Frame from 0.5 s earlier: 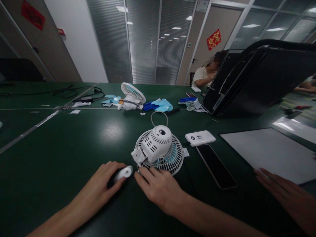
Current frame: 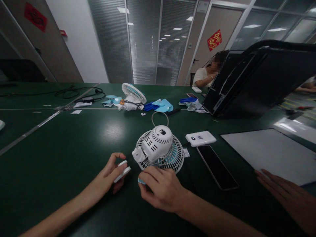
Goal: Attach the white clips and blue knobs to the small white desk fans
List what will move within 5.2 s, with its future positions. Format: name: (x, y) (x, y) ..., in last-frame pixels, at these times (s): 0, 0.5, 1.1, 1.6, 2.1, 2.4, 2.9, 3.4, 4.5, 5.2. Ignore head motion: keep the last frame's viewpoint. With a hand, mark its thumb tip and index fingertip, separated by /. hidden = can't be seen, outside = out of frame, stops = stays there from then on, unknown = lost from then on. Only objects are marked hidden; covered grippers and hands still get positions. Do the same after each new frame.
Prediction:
white plastic clip: (122, 171) (128, 161) (137, 161) (136, 163) (137, 165) (140, 168) (141, 170) stops
light blue knob: (142, 181) (151, 164) (149, 166) (146, 163) (146, 164) (147, 167) stops
left hand: (127, 162)/(128, 162) (134, 163)/(133, 160) (137, 166)/(140, 157) (137, 173)/(142, 157) (139, 177)/(141, 157) (143, 182)/(143, 164) (144, 184)/(142, 165) stops
right hand: (143, 185)/(140, 180) (154, 169)/(151, 163) (154, 170)/(149, 168) (152, 169)/(147, 165) (152, 170)/(148, 162) (150, 168)/(148, 166) (156, 174)/(154, 167) (153, 176)/(151, 166) (154, 173)/(149, 166) (157, 172)/(152, 168)

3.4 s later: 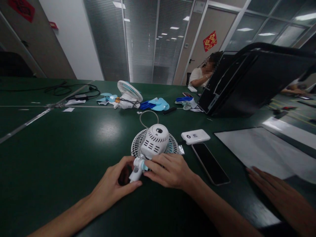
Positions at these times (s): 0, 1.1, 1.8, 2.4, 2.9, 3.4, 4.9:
right hand: (148, 174)/(146, 164) (149, 171)/(144, 164) (153, 170)/(148, 166) (153, 169)/(148, 164) (156, 168)/(149, 164) (154, 171)/(147, 168) (148, 169)/(149, 167)

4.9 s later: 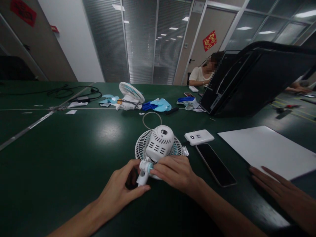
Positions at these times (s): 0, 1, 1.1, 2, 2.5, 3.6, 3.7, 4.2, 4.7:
small white desk fan: (160, 145) (160, 145) (160, 146) (117, 132) (72, 115) stops
white plastic clip: (144, 173) (144, 172) (143, 172) (86, 140) (47, 128) (43, 128) (44, 128) hidden hidden
light blue knob: (150, 168) (150, 168) (151, 168) (90, 137) (48, 125) (47, 124) (49, 124) (69, 123) (65, 123)
left hand: (147, 185)/(144, 166) (147, 187)/(144, 166) (147, 187)/(144, 166) (94, 141)/(94, 132) (61, 127)/(45, 123) (54, 128)/(45, 121) (55, 128)/(47, 121) (71, 134)/(64, 123) (64, 130)/(62, 120)
right hand: (154, 172)/(155, 169) (159, 173)/(153, 168) (157, 172)/(154, 167) (159, 169)/(157, 169) (160, 164)/(158, 165) (153, 166)/(150, 150) stops

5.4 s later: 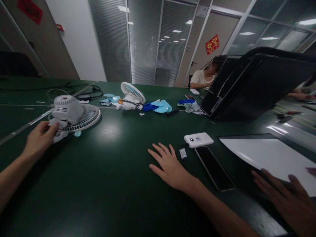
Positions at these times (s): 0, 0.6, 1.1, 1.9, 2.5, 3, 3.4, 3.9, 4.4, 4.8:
small white desk fan: (73, 113) (140, 135) (160, 152) stops
white plastic clip: (61, 136) (96, 156) (135, 178) (125, 168) (133, 168) (136, 173) (136, 174) stops
light blue knob: (78, 134) (78, 134) (104, 151) (145, 177) (144, 169) (145, 170) (145, 171) stops
left hand: (62, 125)/(58, 125) (123, 147)/(125, 146) (137, 168)/(140, 161) (131, 167)/(134, 162) (133, 174)/(138, 159) (136, 185)/(141, 163) (136, 185)/(140, 163) (139, 186)/(139, 168) (139, 187)/(139, 169) (140, 189)/(139, 171)
right hand: (151, 167)/(148, 150) (147, 177)/(140, 168) (138, 195)/(140, 185) (146, 182)/(143, 174) (154, 177)/(144, 168) (154, 178)/(144, 173) (152, 177)/(144, 171) (156, 181)/(146, 177) (156, 180)/(147, 177) (156, 175)/(151, 172)

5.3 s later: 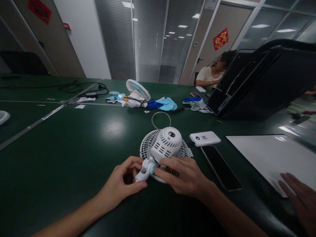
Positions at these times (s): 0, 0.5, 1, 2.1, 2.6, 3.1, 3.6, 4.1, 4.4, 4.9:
left hand: (146, 185)/(145, 167) (147, 184)/(146, 167) (147, 185)/(145, 167) (146, 185)/(145, 168) (146, 183)/(144, 167) (146, 182)/(145, 167) (146, 176)/(148, 159) (149, 174)/(149, 162) (148, 173)/(149, 160) (146, 173)/(148, 161)
right hand: (165, 173)/(155, 171) (159, 173)/(159, 170) (165, 170)/(157, 170) (164, 170)/(155, 171) (159, 177)/(155, 172) (162, 172)/(158, 168) (162, 170)/(155, 168) (158, 170)/(157, 169) (164, 167)/(155, 166) (160, 168)/(156, 167)

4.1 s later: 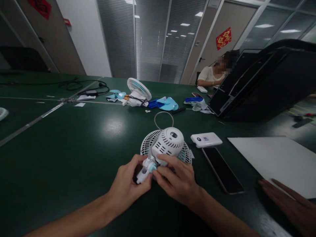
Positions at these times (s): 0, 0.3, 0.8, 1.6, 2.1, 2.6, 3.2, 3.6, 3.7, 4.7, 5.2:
right hand: (160, 172)/(159, 171) (165, 169)/(156, 168) (161, 170)/(157, 169) (158, 171)/(157, 169) (162, 172)/(156, 170) (157, 171)/(157, 171) (158, 170)/(158, 170) (161, 170)/(158, 168) (159, 170)/(158, 169) (161, 173)/(156, 168) (160, 173)/(156, 169)

